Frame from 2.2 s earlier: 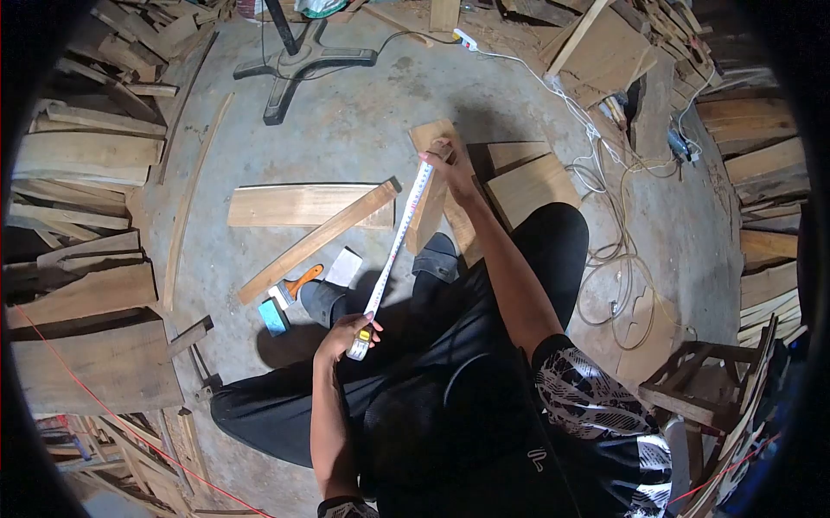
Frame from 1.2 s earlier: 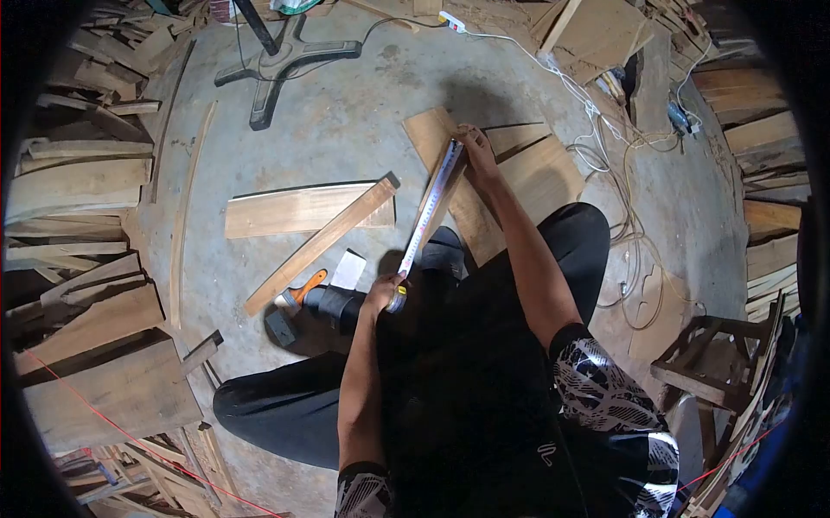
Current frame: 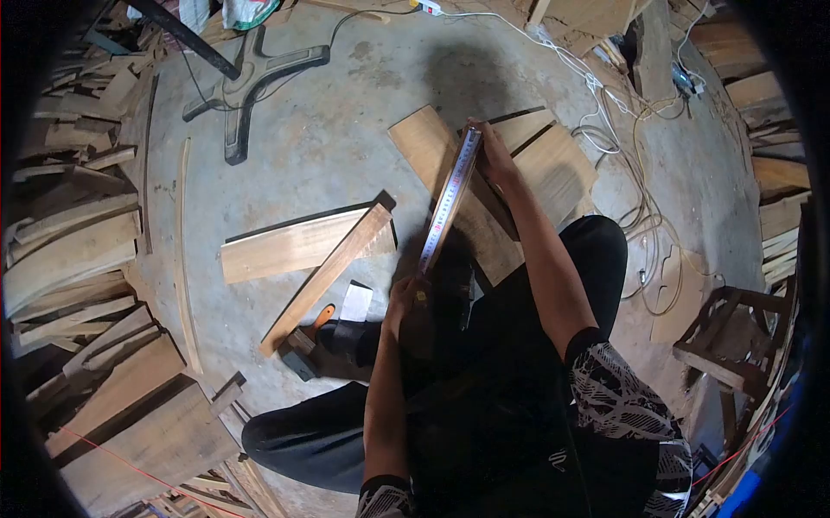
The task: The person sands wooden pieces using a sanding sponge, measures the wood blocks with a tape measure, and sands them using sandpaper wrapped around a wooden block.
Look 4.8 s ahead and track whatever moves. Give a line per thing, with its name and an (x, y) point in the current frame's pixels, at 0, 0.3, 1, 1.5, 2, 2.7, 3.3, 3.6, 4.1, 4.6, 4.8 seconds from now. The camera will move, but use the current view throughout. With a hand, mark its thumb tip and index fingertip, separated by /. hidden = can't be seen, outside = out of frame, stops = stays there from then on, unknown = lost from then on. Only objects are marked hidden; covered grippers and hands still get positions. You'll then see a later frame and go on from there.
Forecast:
yellow and clear tape measure: (420, 298) (426, 292) (426, 287) (425, 290) (423, 294) (406, 333) (395, 375) (365, 380) (379, 389) (394, 397) (395, 394)
short slotted wooden block: (450, 207) (458, 194) (448, 194) (442, 197) (440, 199) (448, 242) (431, 295) (414, 327) (392, 355) (387, 385) (386, 381)
left hand: (420, 277)/(428, 283) (422, 271)/(430, 275) (426, 264)/(435, 271) (426, 268)/(434, 274) (423, 273)/(430, 279) (408, 303)/(416, 293) (377, 343)/(397, 343) (336, 355)/(357, 350) (358, 360)/(382, 359) (393, 358)/(411, 364) (378, 363)/(390, 334)
right hand: (472, 121)/(463, 126) (479, 121)/(468, 123) (488, 119)/(476, 122) (485, 114)/(472, 114) (480, 114)/(467, 113) (428, 153)/(430, 142) (419, 211)/(427, 189) (430, 233)/(435, 209) (426, 246)/(429, 235) (413, 266)/(407, 255) (413, 259)/(415, 251)

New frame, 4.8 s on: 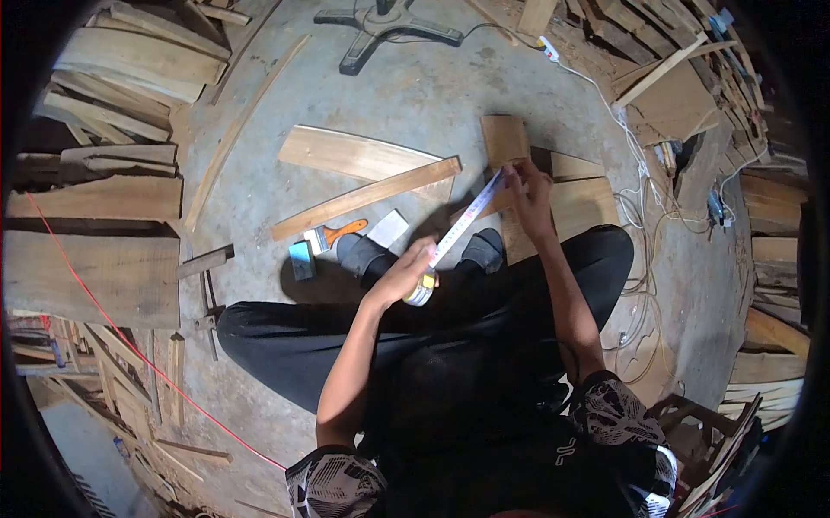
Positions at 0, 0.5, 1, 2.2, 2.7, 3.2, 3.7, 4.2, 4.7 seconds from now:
yellow and clear tape measure: (421, 289) (411, 277) (400, 298) (396, 319) (398, 317) (394, 317) (396, 319) (362, 306) (289, 256)
left hand: (431, 243)/(438, 240) (366, 233)/(411, 203) (343, 242)/(428, 211) (354, 247)/(461, 245) (354, 249)/(466, 259) (354, 249)/(463, 267) (352, 252)/(466, 267) (307, 248)/(392, 209) (266, 254)/(285, 242)
right hand: (507, 171)/(505, 172) (428, 262)/(431, 249) (447, 236)/(451, 215) (429, 271)/(433, 270) (431, 277)/(423, 266) (430, 280)/(424, 267) (431, 277)/(423, 265) (429, 244)/(417, 209) (460, 199)/(435, 202)

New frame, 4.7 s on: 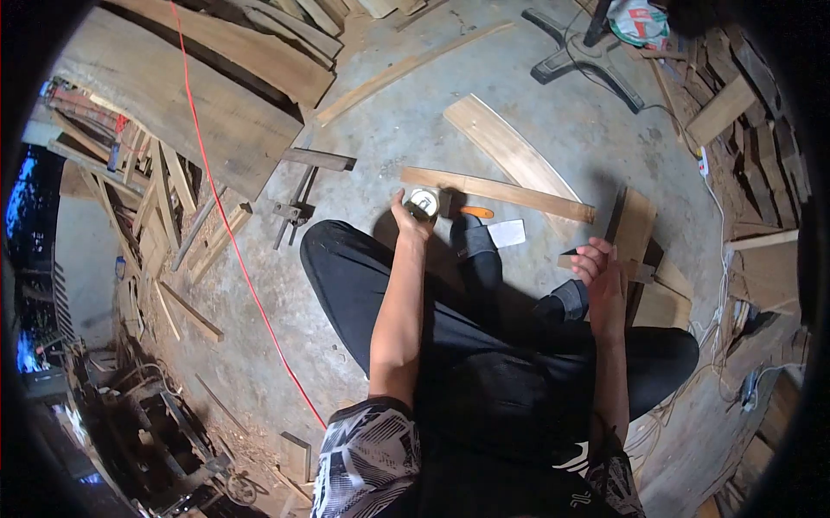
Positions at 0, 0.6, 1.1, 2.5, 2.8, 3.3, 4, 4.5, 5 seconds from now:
yellow and clear tape measure: (423, 202) (388, 211) (381, 196) stops
short slotted wooden block: (622, 269) (622, 269) (598, 261) (600, 275) (607, 282) (605, 283) (602, 289) (581, 266) (592, 251)
blue sanding sponge: (447, 203) (447, 203) (415, 200) (575, 264) (596, 271) (595, 270) (587, 293) (506, 277) hidden
white and blue sandpaper piece: (506, 233) (506, 233) (506, 233) (506, 233) (506, 233) (506, 233) (506, 233) (511, 232) (532, 255)
left hand: (398, 188)/(419, 187) (383, 212)/(383, 214) (423, 226)/(405, 213) (564, 280)/(565, 254) (578, 285)/(590, 257) (577, 285)/(588, 256) (575, 309)/(589, 280) (501, 240)/(492, 223) (536, 247)/(531, 247)
right hand: (615, 251)/(592, 240) (576, 244)/(562, 242) (621, 245)/(639, 230) (599, 302)/(635, 255) (597, 302)/(637, 257) (587, 301)/(636, 248) (615, 302)/(628, 294) (593, 284)/(609, 270) (614, 248)/(628, 244)

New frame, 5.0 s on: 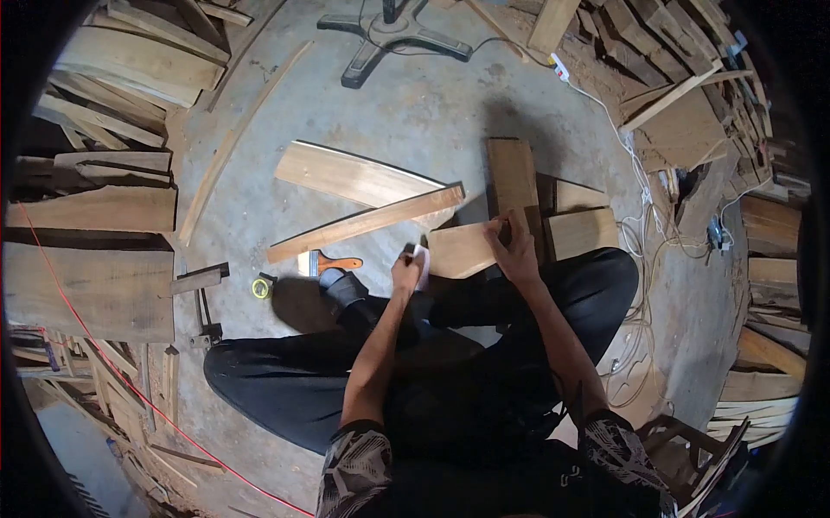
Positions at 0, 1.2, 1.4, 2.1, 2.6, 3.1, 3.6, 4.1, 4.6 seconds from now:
short slotted wooden block: (462, 249) (477, 242) (479, 245) (460, 247) (472, 253) (466, 258) (463, 267) (465, 269) (472, 267)
white and blue sandpaper piece: (421, 263) (483, 236) (444, 246) (494, 231) (445, 240) (467, 245) (449, 248) (440, 248) hidden
left hand: (420, 256)/(416, 257) (480, 261)/(483, 233) (444, 254)/(443, 250) (493, 270)/(500, 235) (435, 237)/(445, 232) (473, 254)/(471, 231) (443, 236)/(442, 234) (438, 250)/(447, 234) (449, 252)/(460, 235)
right hand: (484, 232)/(498, 218) (517, 212)/(495, 215) (516, 211)/(493, 217) (509, 215)/(494, 210) (489, 229)/(502, 198) (482, 228)/(501, 194) (455, 273)/(468, 232) (468, 273)/(486, 214) (472, 273)/(494, 212)

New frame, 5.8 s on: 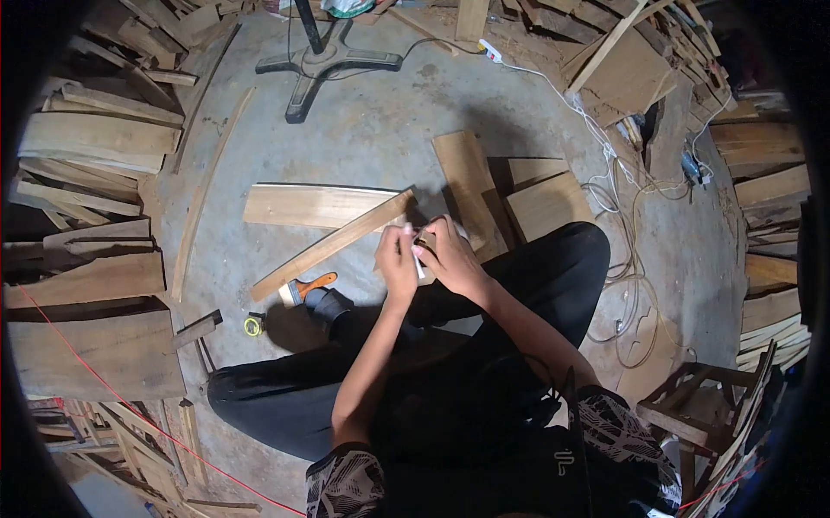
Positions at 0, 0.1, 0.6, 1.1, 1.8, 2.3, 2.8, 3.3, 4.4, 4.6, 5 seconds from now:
short slotted wooden block: (425, 249) (423, 249) (419, 256) (412, 265) (414, 271) (424, 267) (406, 268) (380, 304) (379, 312) (357, 326) (397, 307)
white and blue sandpaper piece: (416, 256) (417, 254) (407, 257) (398, 258) (351, 258) (346, 263) (343, 251) (222, 124) (348, 285) (370, 296) (374, 276)
left hand: (402, 228)/(408, 239) (401, 227)/(406, 239) (386, 237)/(404, 242) (373, 240)/(396, 245) (333, 259)/(352, 249) (327, 250)/(344, 250) (321, 239)/(339, 244) (169, 100)/(196, 114) (338, 283)/(333, 256) (354, 299)/(349, 243) (365, 279)/(365, 251)
right hand: (417, 250)/(432, 231) (416, 251)/(432, 232) (411, 261)/(427, 232) (418, 260)/(428, 239) (451, 257)/(471, 238) (495, 213)/(506, 212) (461, 221)/(468, 225) (397, 260)/(416, 244) (393, 274)/(408, 256) (387, 286)/(403, 268) (400, 268)/(407, 252)

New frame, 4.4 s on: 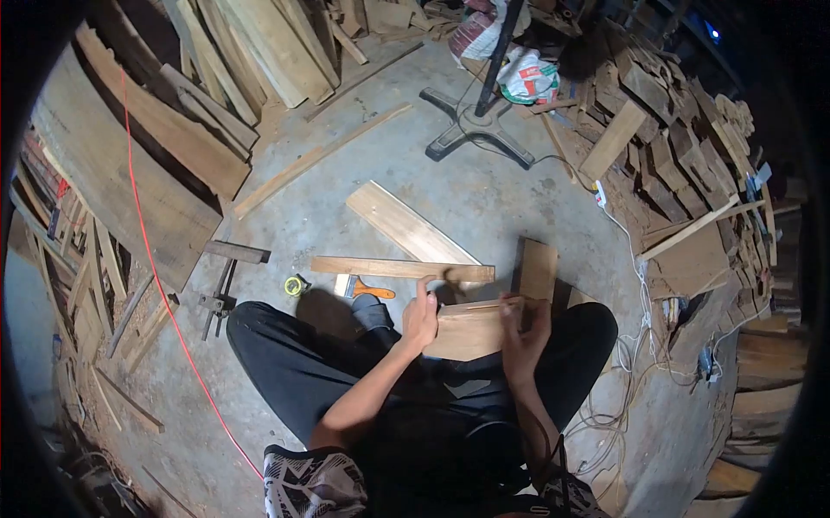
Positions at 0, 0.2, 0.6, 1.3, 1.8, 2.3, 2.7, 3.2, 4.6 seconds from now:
short slotted wooden block: (472, 329) (448, 330) (473, 337) (411, 309) (459, 328) (481, 323) (484, 316) (493, 310) (481, 317)
white and blue sandpaper piece: (433, 303) (476, 313) (467, 306) hidden hidden hidden (455, 324) (470, 312) (465, 303)
left hand: (433, 296)/(430, 276) (475, 306)/(477, 271) (465, 303)/(467, 286) (384, 263)/(395, 260) (438, 294)/(466, 288) (453, 306)/(457, 311) (452, 305)/(462, 309) (470, 313)/(466, 302) (468, 315)/(467, 290)
right hand: (501, 307)/(517, 302) (493, 313)/(509, 307) (496, 309)/(507, 301) (532, 296)/(541, 283) (438, 347)/(488, 308) (467, 317)/(497, 300) (471, 311)/(498, 304) (479, 303)/(518, 296) (472, 319)/(488, 300)

